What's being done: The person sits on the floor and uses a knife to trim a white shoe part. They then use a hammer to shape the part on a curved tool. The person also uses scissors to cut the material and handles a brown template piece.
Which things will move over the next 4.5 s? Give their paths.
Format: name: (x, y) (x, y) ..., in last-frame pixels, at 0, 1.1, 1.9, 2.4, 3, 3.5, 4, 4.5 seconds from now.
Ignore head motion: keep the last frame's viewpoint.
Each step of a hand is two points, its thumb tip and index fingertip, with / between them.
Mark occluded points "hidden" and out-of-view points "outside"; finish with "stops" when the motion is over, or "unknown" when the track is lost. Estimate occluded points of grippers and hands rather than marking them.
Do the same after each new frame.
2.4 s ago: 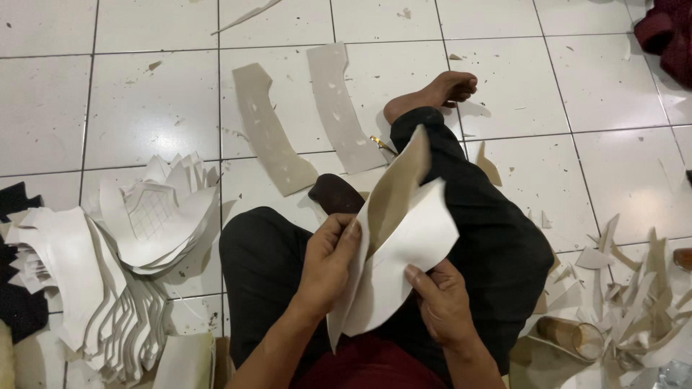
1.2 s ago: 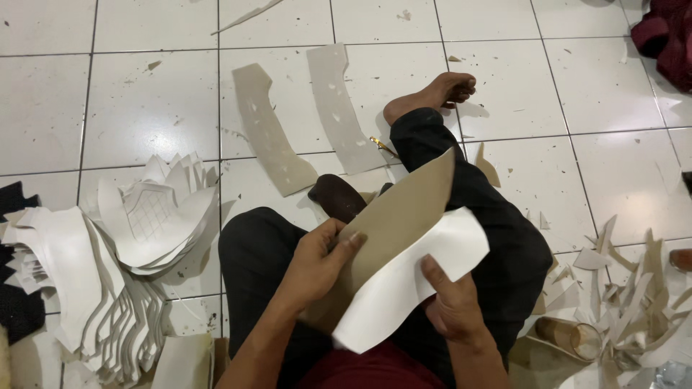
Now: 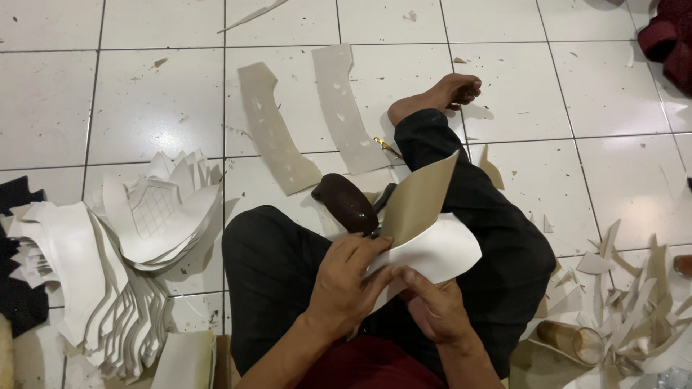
white shoe part with tan lining: (409, 249) (395, 260) (410, 251) (402, 250) (399, 249) (395, 252) (405, 250) (402, 250)
left hand: (398, 265)/(389, 241) (369, 239)/(374, 226) (403, 270)/(391, 245) (398, 269)/(386, 251) (394, 262)/(386, 253) (385, 258)/(377, 262) (376, 258)/(381, 252) (396, 261)/(381, 262)
right hand: (406, 271)/(406, 241) (406, 268)/(412, 236) (409, 270)/(411, 244) (408, 271)/(410, 240) (405, 268)/(404, 236) (410, 268)/(404, 239) (433, 260)/(439, 228) (428, 263)/(430, 234)

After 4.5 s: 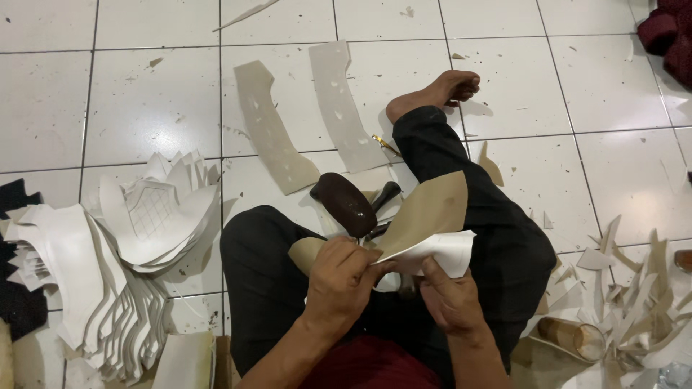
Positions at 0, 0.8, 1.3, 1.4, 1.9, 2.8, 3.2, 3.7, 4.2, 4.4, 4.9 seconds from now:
white shoe part with tan lining: (400, 249) (397, 251) (402, 256) (402, 255) (403, 258) (405, 259) (411, 255) (415, 257) (420, 267) (413, 273) (381, 259)
left hand: (394, 260)/(379, 261) (395, 261)/(388, 262) (409, 269)/(400, 256) (413, 270)/(400, 255) (409, 267)/(409, 254) (413, 267)/(415, 267) (415, 254)/(416, 251) (429, 252)/(424, 266) (433, 267)/(416, 225) (403, 323)/(402, 347) (336, 265)/(327, 236)
right hand: (427, 261)/(429, 232) (431, 261)/(421, 241) (433, 254)/(429, 235) (434, 255)/(430, 233) (432, 258)/(437, 234) (431, 256)/(437, 240) (420, 262)/(421, 249) (419, 276)/(414, 257) (436, 263)/(439, 247) (468, 242)/(460, 221) (438, 256)/(435, 245)

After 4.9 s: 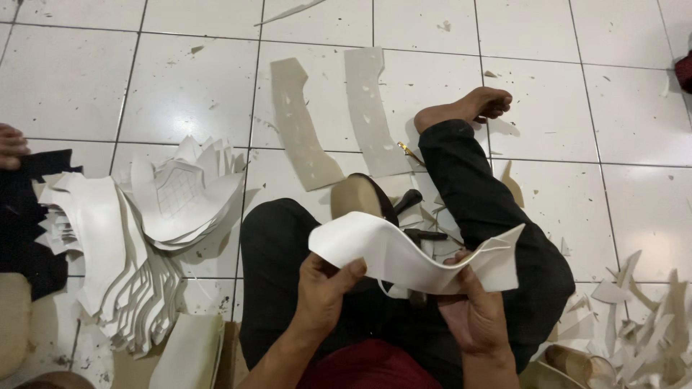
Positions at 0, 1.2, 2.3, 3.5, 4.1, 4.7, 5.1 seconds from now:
white shoe part with tan lining: (405, 263) (365, 256) (366, 260) (358, 242) (363, 243) (367, 249) (391, 262)
left hand: (362, 263)/(354, 234) (342, 239)/(354, 238) (366, 278)/(373, 270) (367, 244)/(367, 237) (369, 239)/(372, 238) (376, 237)/(383, 243) (400, 275)/(396, 275)
right hand: (462, 267)/(460, 255) (392, 277)/(391, 270) (421, 275)/(393, 242) (388, 275)/(398, 289) (387, 271)/(402, 287) (385, 271)/(404, 288) (406, 270)/(387, 232)

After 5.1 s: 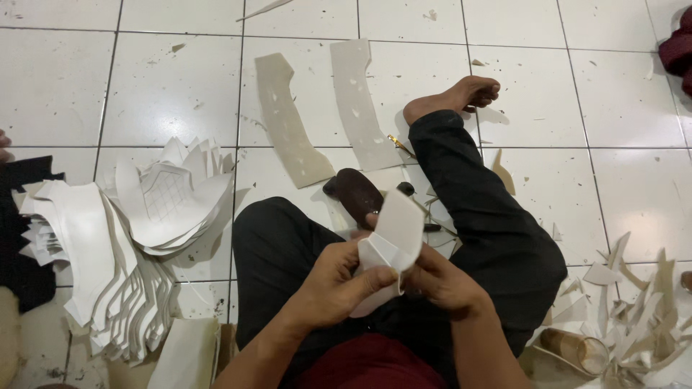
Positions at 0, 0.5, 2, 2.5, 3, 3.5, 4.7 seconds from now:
white shoe part with tan lining: (384, 259) (379, 258) (378, 248) (357, 255) (358, 275) (460, 292) (491, 286)
left hand: (393, 272)/(389, 272) (376, 251)/(382, 239) (387, 264)/(383, 242) (362, 233)/(364, 230) (315, 223)/(316, 208) (404, 277)/(403, 259) (463, 231)/(455, 198)
right hand: (399, 267)/(379, 228) (409, 244)/(402, 212) (407, 255)/(399, 274) (378, 280)/(389, 289) (422, 317)/(449, 323) (539, 297)/(557, 305) (561, 228)/(525, 198)

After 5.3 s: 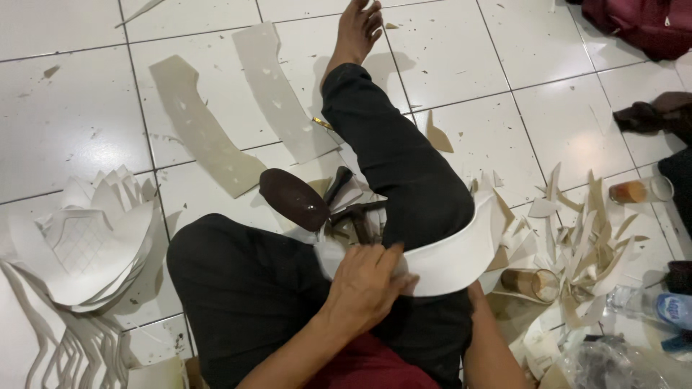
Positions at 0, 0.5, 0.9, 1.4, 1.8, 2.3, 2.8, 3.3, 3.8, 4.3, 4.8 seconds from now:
white shoe part with tan lining: (427, 267) (223, 184) (218, 216) (212, 198) (240, 193) (258, 197) (266, 195) (270, 196) (290, 198) (283, 209) (248, 224)
yellow-handled scissors: hidden hidden hidden (546, 214) (376, 271) (375, 266) (374, 264) (376, 274) (377, 269) (397, 228) (363, 285)
left hand: (414, 275)/(397, 252) (241, 240)/(217, 202) (229, 225)/(221, 196) (238, 216)/(239, 191) (264, 215)/(247, 181) (284, 220)/(277, 191) (292, 220)/(295, 192) (297, 217)/(298, 194) (323, 226)/(326, 200) (318, 242)/(323, 229) (190, 204)/(193, 176)
right hand: (441, 212)/(449, 205) (373, 62)/(387, 25) (353, 88)/(379, 50) (344, 90)/(376, 43) (350, 90)/(375, 40) (349, 85)/(378, 38) (349, 85)/(376, 40) (350, 85)/(376, 39) (350, 83)/(380, 38) (346, 88)/(377, 39) (337, 88)/(372, 39)

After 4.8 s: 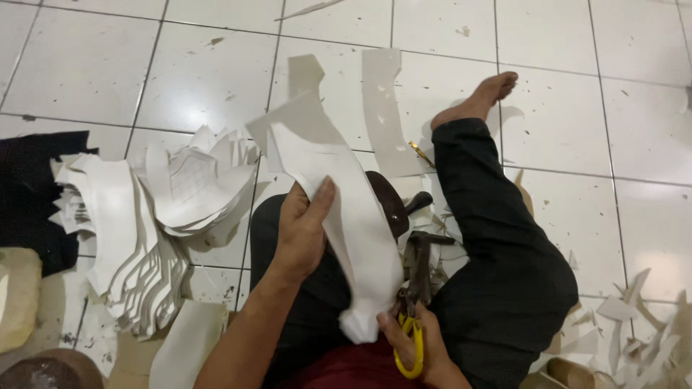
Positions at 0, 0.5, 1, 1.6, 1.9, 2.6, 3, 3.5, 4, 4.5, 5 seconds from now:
white shoe part with tan lining: (341, 216) (356, 251) (365, 256) (395, 270) (400, 277) (366, 276) (360, 283) (346, 245) (331, 239) (340, 249) (340, 247)
yellow-handled scissors: (411, 313) (417, 304) (420, 299) (424, 305) (422, 317) (419, 295) (425, 292) (586, 274) hidden hidden hidden
left hand: (329, 181)/(333, 160) (356, 251)/(369, 215) (373, 255)/(385, 214) (397, 239)/(396, 218) (400, 244)/(400, 222) (386, 243)/(393, 221) (387, 253)/(401, 233) (339, 219)/(332, 208) (332, 220)/(322, 220) (365, 218)/(364, 215) (362, 220)/(365, 213)
right hand: (452, 124)/(502, 91) (452, 124)/(498, 87) (456, 127)/(500, 89) (461, 129)/(501, 88) (459, 128)/(500, 91) (461, 127)/(501, 93) (461, 129)/(501, 93) (461, 129)/(502, 92) (459, 125)/(501, 96) (456, 130)/(500, 95) (414, 268)/(428, 256)

